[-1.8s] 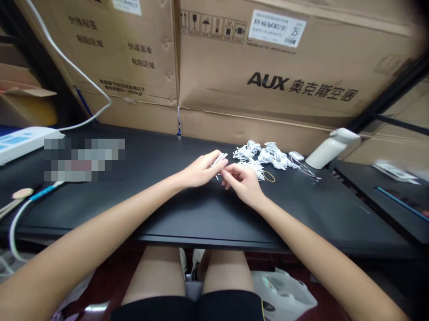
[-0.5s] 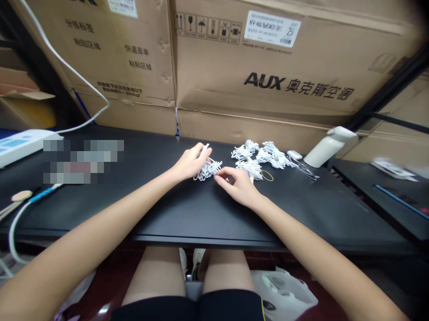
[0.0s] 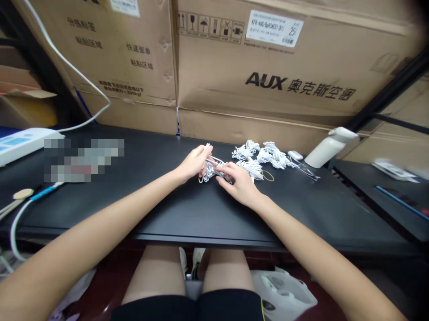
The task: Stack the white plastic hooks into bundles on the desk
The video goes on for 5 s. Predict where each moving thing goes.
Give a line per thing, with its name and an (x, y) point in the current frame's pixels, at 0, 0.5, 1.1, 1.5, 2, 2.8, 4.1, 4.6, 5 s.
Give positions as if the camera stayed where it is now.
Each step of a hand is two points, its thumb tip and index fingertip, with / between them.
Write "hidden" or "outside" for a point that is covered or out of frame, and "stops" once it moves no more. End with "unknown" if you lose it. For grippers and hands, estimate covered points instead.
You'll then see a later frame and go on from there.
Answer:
left hand: (213, 146)/(210, 155) (206, 139)/(207, 149) (206, 138)/(207, 149) (206, 139)/(208, 149) (213, 146)/(212, 154) (217, 148)/(215, 157) (214, 145)/(215, 154) stops
right hand: (219, 178)/(213, 171) (221, 178)/(217, 174) (222, 172)/(224, 171) (222, 171)/(221, 167) (221, 174)/(220, 169) (223, 173)/(220, 170) (225, 174)/(222, 172) stops

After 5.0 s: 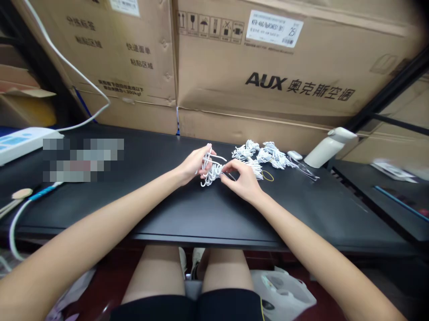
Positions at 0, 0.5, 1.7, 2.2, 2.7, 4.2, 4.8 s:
bundle of white plastic hooks: (207, 157) (205, 154) (199, 150) (197, 148) (197, 149) (208, 151) (212, 154)
few white plastic hooks: hidden hidden hidden (222, 179) (215, 183) (238, 172) (236, 171)
left hand: (213, 145)/(215, 155) (209, 142)/(212, 152) (200, 137)/(203, 146) (199, 135)/(203, 144) (200, 134)/(203, 144) (210, 136)/(212, 150) (215, 143)/(220, 144)
right hand: (222, 176)/(223, 174) (218, 179)/(219, 179) (220, 178)/(220, 171) (228, 179)/(223, 179) (216, 183)/(214, 185) (231, 159)/(236, 166) (230, 176)/(229, 164)

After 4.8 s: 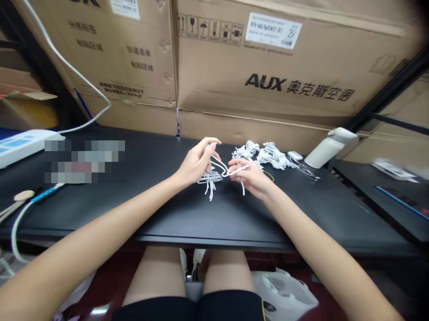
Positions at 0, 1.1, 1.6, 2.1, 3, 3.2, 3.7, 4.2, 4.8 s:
bundle of white plastic hooks: (212, 155) (212, 159) (216, 160) (219, 162) (218, 160) (218, 159) (215, 159) (217, 164) (219, 167)
few white plastic hooks: (237, 172) (229, 173) (226, 174) (230, 176) (226, 168) (224, 167) (223, 169) (223, 174) (224, 174)
left hand: (216, 144)/(221, 145) (220, 150)/(223, 153) (221, 152)/(225, 157) (229, 160)/(230, 159) (225, 159)/(227, 155) (223, 159)/(226, 155) (226, 156)/(223, 158) stops
right hand: (231, 177)/(230, 165) (226, 179)/(223, 163) (224, 170)/(225, 170) (224, 167)/(227, 171) (221, 174)/(229, 171) (223, 171)/(229, 168) (223, 171)/(227, 172) (220, 176)/(220, 184) (220, 176)/(223, 187)

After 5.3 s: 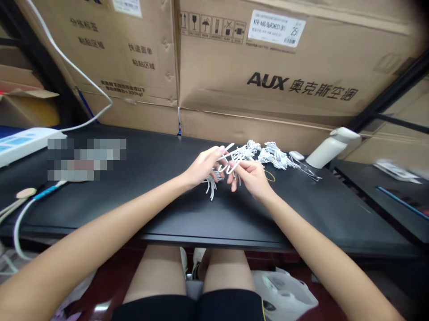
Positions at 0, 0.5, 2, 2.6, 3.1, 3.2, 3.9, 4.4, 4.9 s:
bundle of white plastic hooks: (223, 157) (223, 165) stops
left hand: (227, 150)/(229, 158) (231, 157)/(230, 162) (232, 161)/(230, 164) (232, 162)/(231, 164) stops
right hand: (230, 163)/(228, 176) (225, 169)/(223, 182) (223, 170)/(223, 182) (224, 167)/(221, 181) (223, 168)/(221, 182) (223, 169)/(221, 182) stops

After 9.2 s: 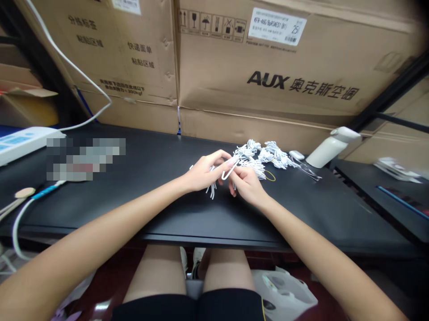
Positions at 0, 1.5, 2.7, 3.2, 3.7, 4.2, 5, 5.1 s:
left hand: (234, 164)/(234, 165) (236, 174)/(234, 165) (234, 176)/(233, 165) (234, 175)/(233, 165) (234, 177)/(233, 165) (234, 176)/(233, 165) (235, 171)/(235, 168) (234, 170)/(235, 168)
right hand: (226, 167)/(226, 186) (226, 177)/(226, 190) (226, 177)/(231, 194) (227, 178)/(231, 193) (226, 179)/(230, 194) (226, 178)/(231, 194) (223, 173)/(227, 189) (224, 172)/(227, 188)

